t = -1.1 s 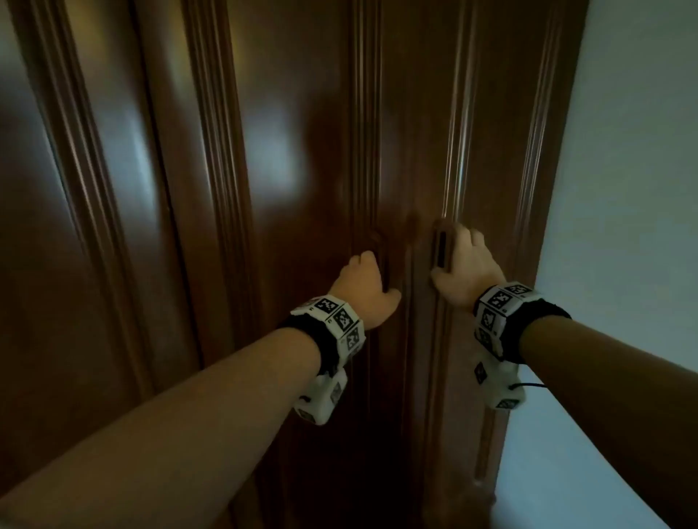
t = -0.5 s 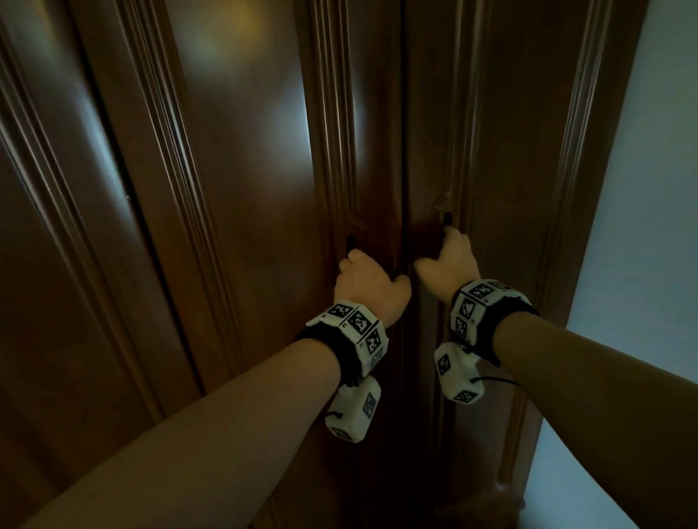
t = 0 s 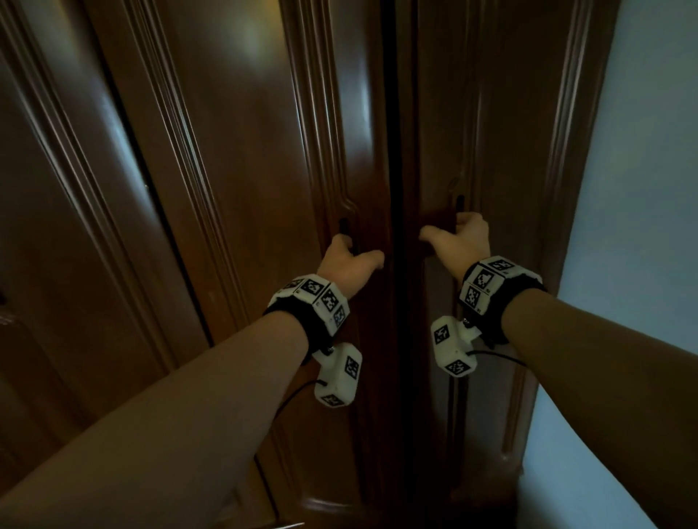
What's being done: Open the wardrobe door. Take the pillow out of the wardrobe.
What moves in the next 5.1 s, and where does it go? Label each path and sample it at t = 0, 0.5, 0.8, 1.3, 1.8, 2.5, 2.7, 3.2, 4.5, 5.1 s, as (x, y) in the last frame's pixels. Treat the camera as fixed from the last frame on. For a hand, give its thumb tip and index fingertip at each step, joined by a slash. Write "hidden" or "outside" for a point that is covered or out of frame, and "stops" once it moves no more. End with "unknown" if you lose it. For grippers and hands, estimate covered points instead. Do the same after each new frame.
brown wooden wardrobe door: (284, 235) (264, 242) (211, 255) (123, 238) (103, 234) (103, 234) (103, 234) hidden hidden hidden
brown wooden wardrobe door: (496, 224) (555, 201) (577, 205) (602, 196) (624, 188) stops
blue plaid pillow: hidden (384, 182) (384, 182) (384, 182) (384, 182) (384, 182) (384, 182) (366, 146) (387, 116) (359, 118)
left hand: (382, 256)/(349, 239) (355, 313)/(294, 301) (198, 363)/(159, 358) (111, 421)/outside (252, 404)/(156, 350) (340, 260)/(315, 242) (361, 239)/(337, 223) (373, 214)/(355, 204) (379, 142)/(374, 140) (363, 129)/(362, 138)
right hand: (416, 229)/(448, 219) (503, 248)/(575, 238) (599, 268)/(626, 260) unknown

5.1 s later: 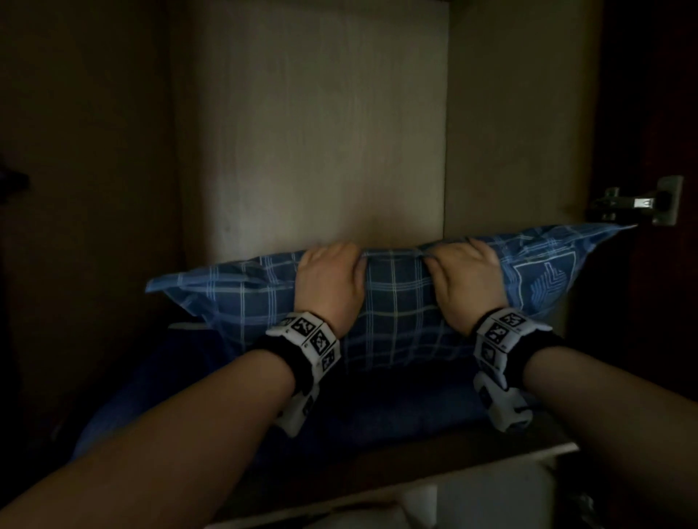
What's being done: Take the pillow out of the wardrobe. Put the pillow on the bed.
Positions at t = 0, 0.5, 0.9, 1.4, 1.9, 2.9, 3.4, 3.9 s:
blue plaid pillow: (393, 303) (573, 492) hidden hidden hidden hidden hidden hidden
left hand: (359, 260)/(356, 271) (515, 335)/(512, 345) unknown
right hand: (431, 256)/(426, 260) outside unknown

